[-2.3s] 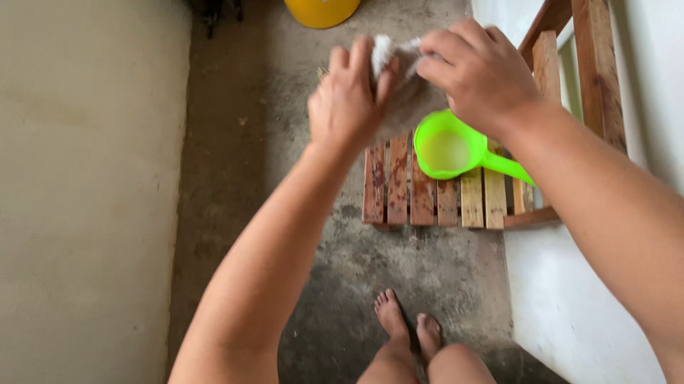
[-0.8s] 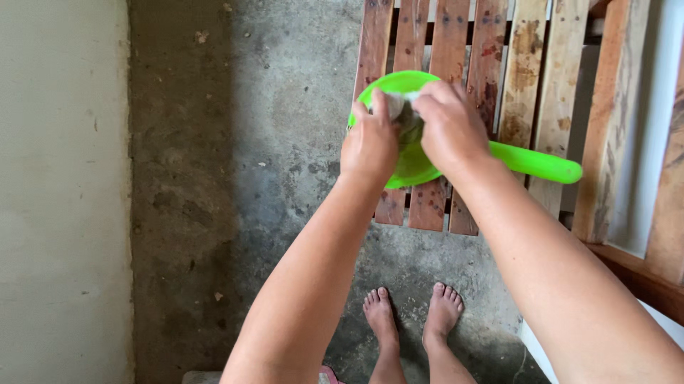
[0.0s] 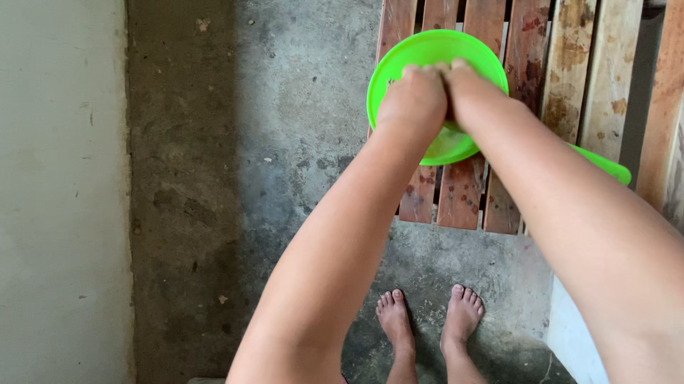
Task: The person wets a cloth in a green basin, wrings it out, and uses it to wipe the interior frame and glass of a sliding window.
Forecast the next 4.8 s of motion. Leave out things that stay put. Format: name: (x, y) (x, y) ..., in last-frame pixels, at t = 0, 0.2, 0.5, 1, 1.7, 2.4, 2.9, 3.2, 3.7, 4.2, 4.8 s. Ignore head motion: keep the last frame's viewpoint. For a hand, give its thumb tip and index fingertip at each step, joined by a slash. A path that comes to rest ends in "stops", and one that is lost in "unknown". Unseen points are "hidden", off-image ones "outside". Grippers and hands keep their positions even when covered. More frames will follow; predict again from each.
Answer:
white striped cloth: (448, 73) (447, 64) (430, 69) (426, 75) (420, 84) (434, 106) (464, 95) (447, 97) (450, 136) (458, 107) (447, 123)
left hand: (432, 90)/(434, 76) (425, 72)/(431, 42) (400, 103)/(412, 76) (431, 107)/(430, 107) (423, 109)/(411, 100) (400, 118)/(393, 66) (421, 107)/(399, 84) (435, 86)/(406, 80) (415, 113)/(429, 103) (410, 109)/(437, 105) (413, 101)/(459, 101)
right hand: (440, 93)/(438, 84) (449, 75)/(446, 59) (440, 67)/(451, 48) (451, 92)/(448, 85) (439, 88)/(445, 75) (435, 116)/(425, 97) (446, 130)/(429, 98) (460, 103)/(454, 87) (449, 99)/(452, 96) (444, 97)/(444, 80) (454, 51)/(444, 83)

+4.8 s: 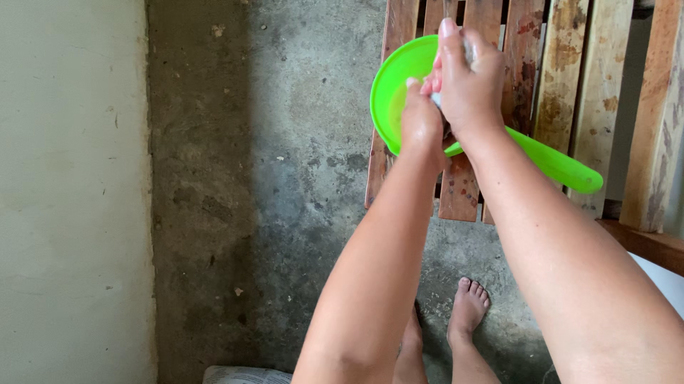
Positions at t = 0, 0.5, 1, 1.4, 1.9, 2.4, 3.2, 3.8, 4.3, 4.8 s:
white striped cloth: (441, 94) (445, 98) (443, 104) (454, 107) (456, 115) (461, 102) (470, 80) (460, 75) (470, 94) (537, 225)
left hand: (411, 75)/(451, 76) (418, 76)/(427, 71) (407, 77)/(442, 68) (417, 65)/(435, 73) (409, 50)/(419, 84) (534, 71)/(507, 111) (538, 123)/(513, 135) (433, 101)/(406, 48) (397, 104)/(366, 46) (318, 236)/(282, 147)
right hand: (447, 26)/(439, 56) (456, 46)/(446, 73) (477, 24)/(460, 74) (507, 49)/(482, 79) (518, 43)/(490, 85) (432, 42)/(414, 65) (427, 48)/(428, 69) (478, 56)/(478, 11) (529, 56)/(534, 14) outside

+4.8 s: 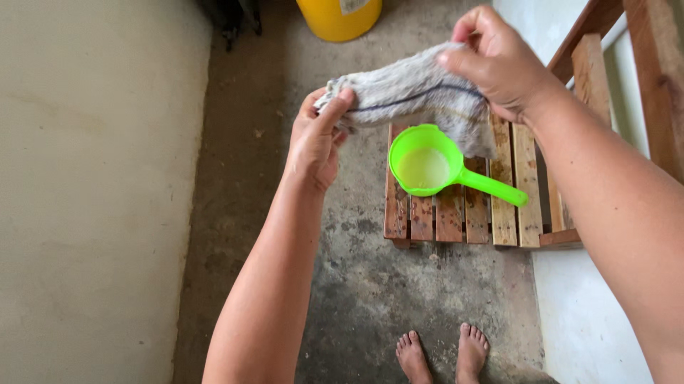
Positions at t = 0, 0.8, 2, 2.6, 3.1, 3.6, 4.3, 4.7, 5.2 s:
white striped cloth: (415, 96) (382, 157) (260, 78) (175, 160) (82, 149) (32, 140) outside outside outside
left hand: (348, 92)/(340, 85) (290, 130)/(297, 128) (160, 79)/(145, 73) (135, 152)/(91, 127) outside outside outside outside outside
right hand: (440, 60)/(452, 42) (378, 116)/(386, 87) (252, 36)/(258, 35) (37, 54)/(63, 48) (112, 105)/(106, 92) (44, 83)/(25, 87) outside outside outside

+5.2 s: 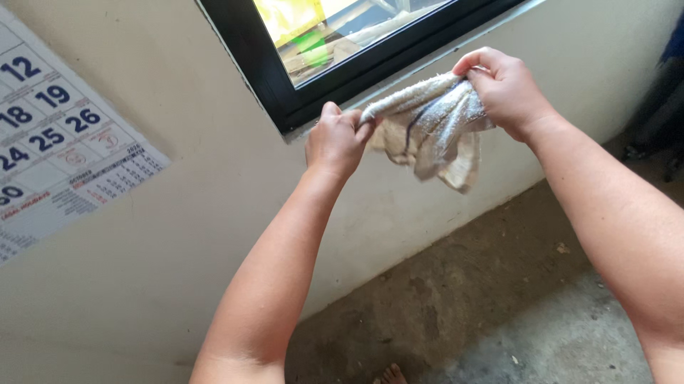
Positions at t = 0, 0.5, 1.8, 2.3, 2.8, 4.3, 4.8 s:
white striped cloth: (432, 126) (385, 100) (369, 104) (359, 80) (367, 22) (356, 63) (339, 74)
left hand: (376, 121)/(364, 125) (345, 83)/(351, 72) (338, 130)/(341, 116) (328, 110)/(335, 91) (322, 97)/(330, 79) (318, 110)/(322, 101) (311, 103)/(317, 97)
right hand: (466, 72)/(455, 74) (422, 87)/(424, 58) (370, 120)/(360, 114) (371, 69)/(360, 55) (382, 31)/(372, 24) (365, 75)/(352, 70) (325, 100)/(315, 86)

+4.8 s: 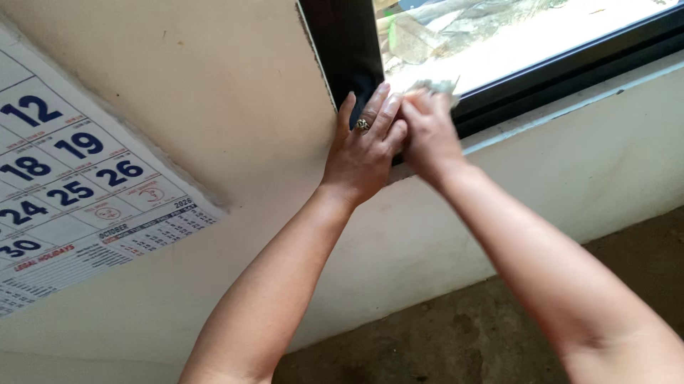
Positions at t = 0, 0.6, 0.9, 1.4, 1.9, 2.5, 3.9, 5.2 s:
white striped cloth: (433, 94) (425, 135) (455, 134) (336, 60) (311, 47) (338, 29) (475, 141) (472, 161)
left hand: (386, 136)/(397, 129) (378, 156)/(393, 147) (360, 155)/(367, 150) (291, 131)/(275, 87) (259, 142)/(233, 83) (268, 129)/(237, 66) (372, 145)/(389, 123) (400, 144)/(408, 132)
right hand: (402, 126)/(392, 106) (407, 172)/(389, 164) (441, 166)/(426, 150) (308, 121)/(295, 100) (289, 85)/(268, 44) (332, 78)/(297, 36) (472, 158)/(464, 132) (468, 169)/(459, 145)

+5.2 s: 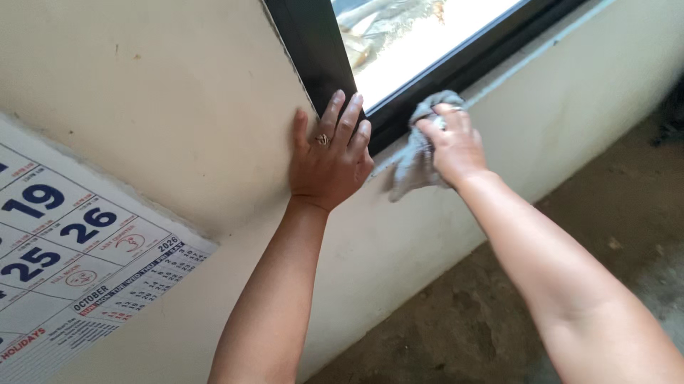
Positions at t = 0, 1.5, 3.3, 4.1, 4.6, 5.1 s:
white striped cloth: (425, 139) (455, 92) (470, 120) (466, 151) (509, 121) (492, 85)
left hand: (359, 140)/(362, 127) (438, 124)/(447, 88) (447, 157)/(448, 132) (453, 153)/(455, 135) (457, 152)/(463, 132) (460, 157)/(462, 136)
right hand: (424, 146)/(410, 128) (466, 94)/(451, 86) (469, 117)/(470, 102) (456, 175)/(462, 154) (489, 111)/(501, 89) (505, 91)/(526, 63)

